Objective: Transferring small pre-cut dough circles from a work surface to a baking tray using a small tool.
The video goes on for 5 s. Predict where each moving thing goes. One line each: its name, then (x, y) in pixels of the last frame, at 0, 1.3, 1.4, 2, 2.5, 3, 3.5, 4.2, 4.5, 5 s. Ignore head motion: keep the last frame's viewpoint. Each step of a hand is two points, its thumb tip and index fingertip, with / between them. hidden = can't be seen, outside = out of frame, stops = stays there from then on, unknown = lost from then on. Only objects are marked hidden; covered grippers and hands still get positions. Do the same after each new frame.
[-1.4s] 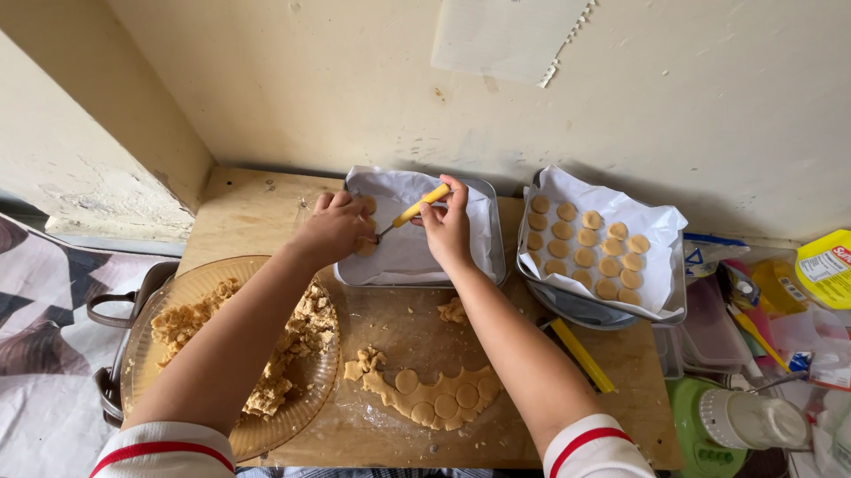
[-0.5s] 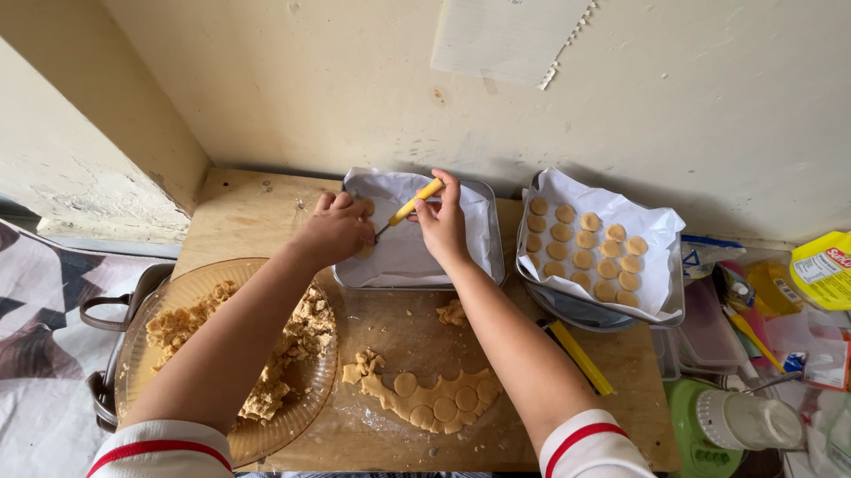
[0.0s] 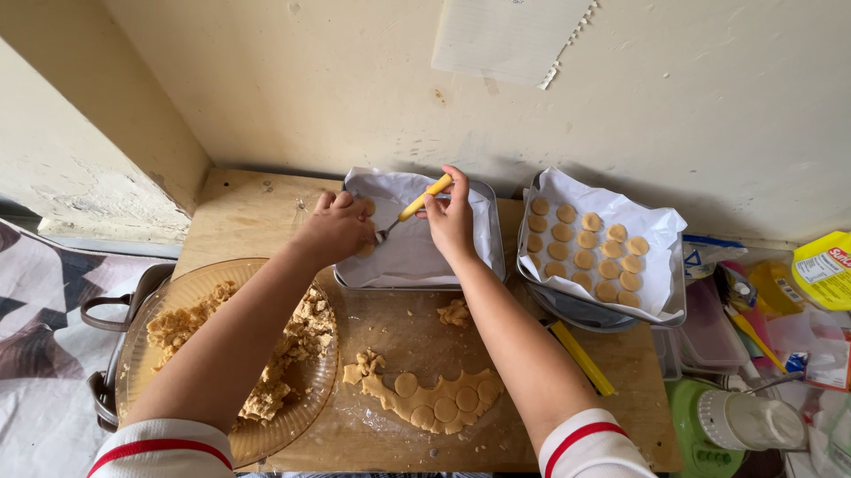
small yellow-handled metal spatula: (414, 206) (449, 314) (446, 315) (439, 315) (440, 316) (439, 319) stops
left hand: (371, 242)/(371, 240) (389, 385)/(402, 378) (385, 404)/(399, 394) (389, 415)/(390, 414) (385, 420)/(390, 411) (384, 423)/(389, 414) (382, 424)/(389, 412) (378, 426)/(388, 406) (374, 428)/(387, 402) (373, 426)/(387, 397)
right hand: (430, 197)/(448, 167) (465, 301)/(479, 259) (460, 298)/(472, 257) (453, 297)/(460, 256) (454, 302)/(464, 261) (451, 305)/(461, 264) stops

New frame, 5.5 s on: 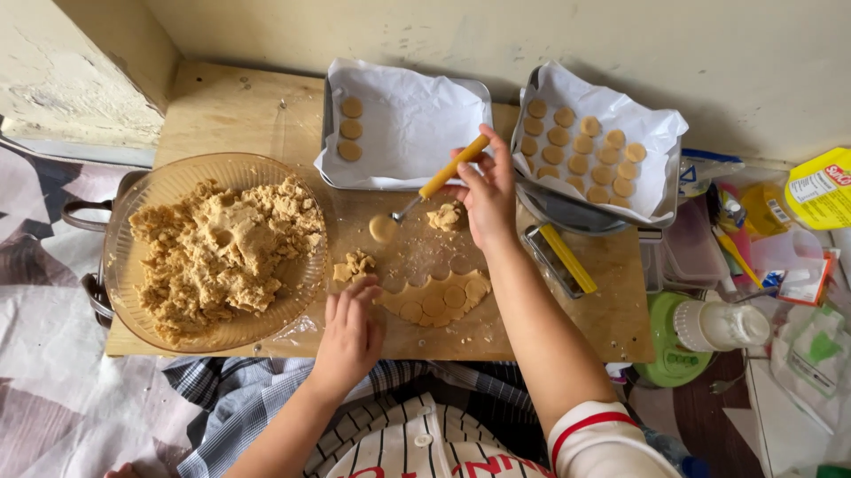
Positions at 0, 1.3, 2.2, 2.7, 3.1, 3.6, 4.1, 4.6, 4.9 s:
small yellow-handled metal spatula: (437, 181) (395, 133) (396, 129) (394, 127) (395, 125) (394, 123) (408, 115) (479, 165) (484, 242)
small dough circle: (382, 227) (352, 163) (349, 170) (351, 172) (353, 172) hidden hidden hidden (349, 173)
left hand: (370, 318)/(381, 290) (340, 171)/(342, 175) (346, 169)/(353, 174) (354, 167)/(353, 169) (355, 169)/(356, 174) (355, 171)/(357, 176) (356, 170)/(352, 173) (341, 162)/(358, 147) (360, 262)/(386, 228)
right hand: (465, 165)/(486, 127) (413, 121)/(430, 91) (409, 120)/(425, 89) (410, 118)/(425, 86) (409, 116)/(423, 82) (409, 113)/(421, 78) (425, 103)/(442, 64) (506, 176)/(553, 161) (511, 253)/(539, 246)

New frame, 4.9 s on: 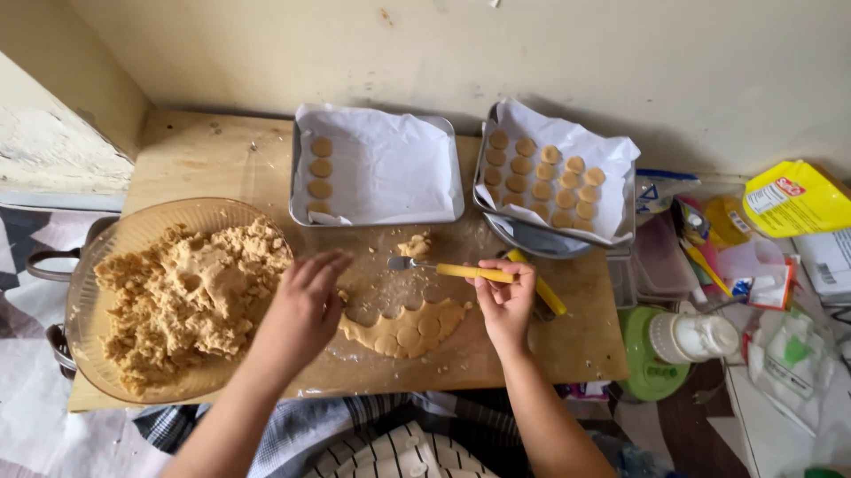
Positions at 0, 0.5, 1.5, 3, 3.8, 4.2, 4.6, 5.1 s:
left hand: (331, 298)/(355, 263) (365, 349)/(378, 310) (399, 335)/(400, 318) (394, 332)/(392, 321) (387, 335)/(385, 330) (372, 338)/(375, 333) (385, 371)/(390, 322) (388, 365)/(382, 333)
right hand: (482, 279)/(507, 271) (487, 284)/(485, 279) (435, 313)/(417, 298) (430, 307)/(425, 305) (450, 306)/(442, 307) (460, 318)/(442, 309) (451, 348)/(444, 311) (447, 348)/(448, 318)

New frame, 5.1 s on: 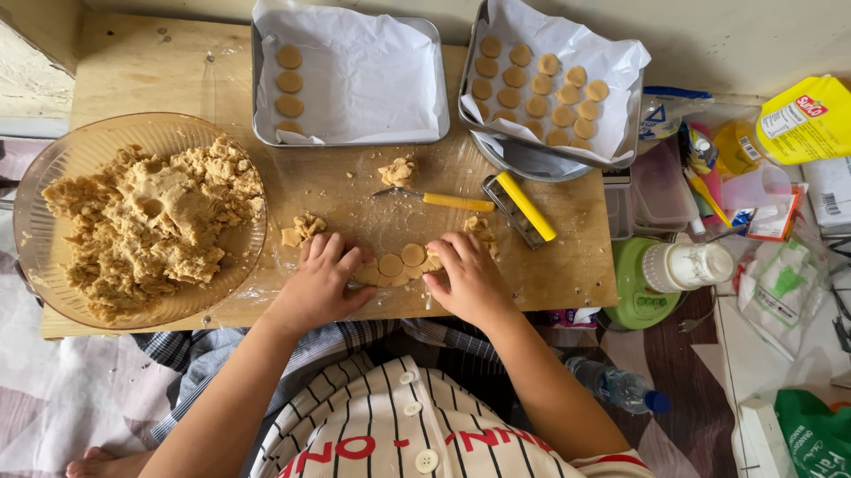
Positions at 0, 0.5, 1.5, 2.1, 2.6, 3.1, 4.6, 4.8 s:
small yellow-handled metal spatula: (437, 199) (437, 199) (436, 199) (496, 193) (471, 198) (449, 185) (452, 198) (460, 194)
crumpled lump of dough scraps: hidden (437, 272) (379, 203) stops
left hand: (371, 296)/(363, 264) (371, 296)/(363, 272) (363, 289)/(352, 275) (358, 261)/(359, 244) (383, 256)/(381, 246) (404, 263)/(402, 245) (384, 268)/(385, 262) (383, 268)/(383, 261)
right hand: (430, 277)/(430, 247) (436, 282)/(436, 267) (468, 226)/(459, 195) (517, 192)/(529, 179) (498, 178)/(514, 149) (465, 158)/(478, 119) (469, 166)/(475, 145) (481, 163)/(487, 145)

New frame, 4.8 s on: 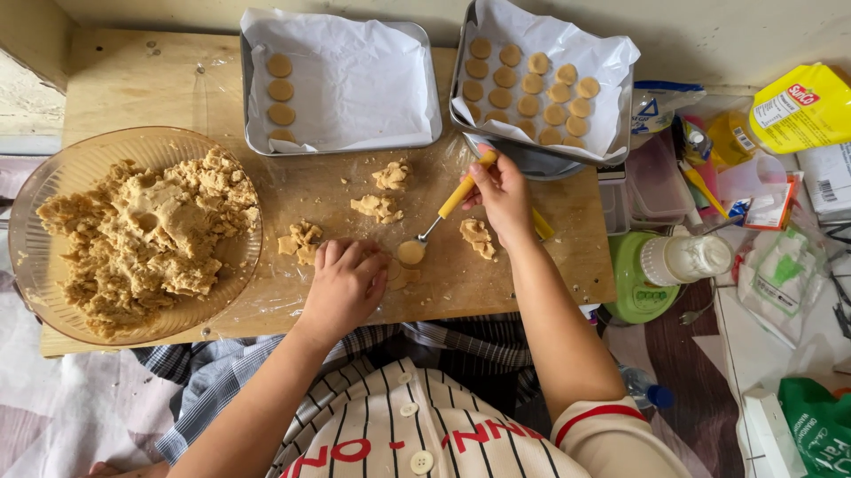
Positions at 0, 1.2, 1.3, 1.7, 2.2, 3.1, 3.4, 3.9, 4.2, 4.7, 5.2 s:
small yellow-handled metal spatula: (456, 197) (347, 72) (346, 72) (341, 78) (334, 75) (320, 71) (320, 68) (319, 64) (322, 60) (346, 34) (401, 158)
small dough circle: (411, 251) (305, 128) (308, 130) (311, 140) stops
left hand: (382, 274)/(382, 267) (270, 136)/(285, 139) (276, 142)/(290, 144) (286, 153)/(300, 161) (291, 138)/(307, 138) (297, 141)/(310, 141) (300, 139)/(312, 140) (300, 138)/(310, 142) (300, 138)/(311, 142) (260, 117)/(275, 103) (282, 217)/(296, 199)
right hand: (477, 165)/(481, 147) (359, 24)/(366, 17) (355, 28)/(362, 21) (344, 34)/(350, 25) (334, 35)/(338, 24) (315, 31)/(317, 15) (315, 27)/(316, 9) (313, 22)/(314, 3) (319, 16)/outside outside (432, 118)/(446, 89)

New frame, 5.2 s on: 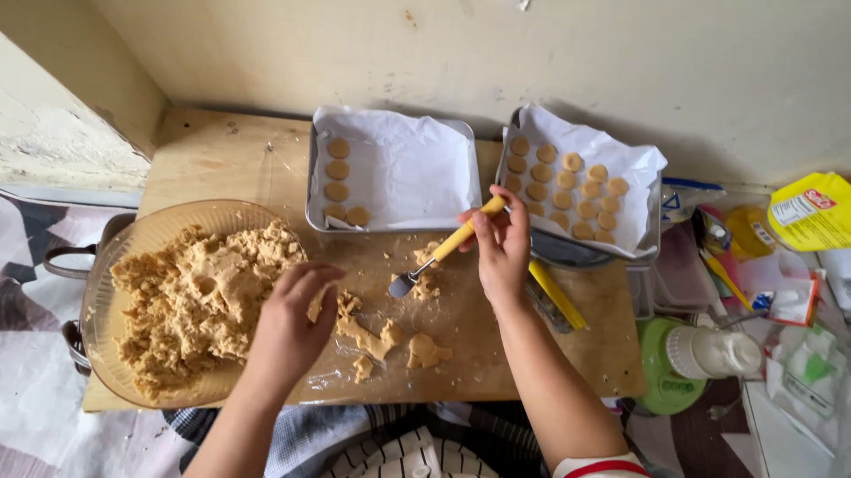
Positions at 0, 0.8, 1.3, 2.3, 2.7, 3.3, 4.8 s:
small yellow-handled metal spatula: (448, 246) (483, 294) (470, 290) (461, 294) (469, 283) (400, 140) (374, 136)
small dough circle: (422, 345) (422, 345) (422, 345) (421, 343) (407, 321) (358, 185) (358, 194)
left hand: (334, 294)/(349, 278) (412, 371)/(406, 348) (408, 370)/(397, 358) (408, 370)/(401, 364) (398, 355)/(394, 350) (326, 191)/(331, 186) (350, 189)/(360, 189)
right hand: (481, 214)/(495, 188) (509, 272)/(531, 248) (493, 265)/(509, 240) (485, 263)/(494, 246) (505, 256)/(510, 246) (428, 101)/(442, 86) (377, 103)/(385, 83)

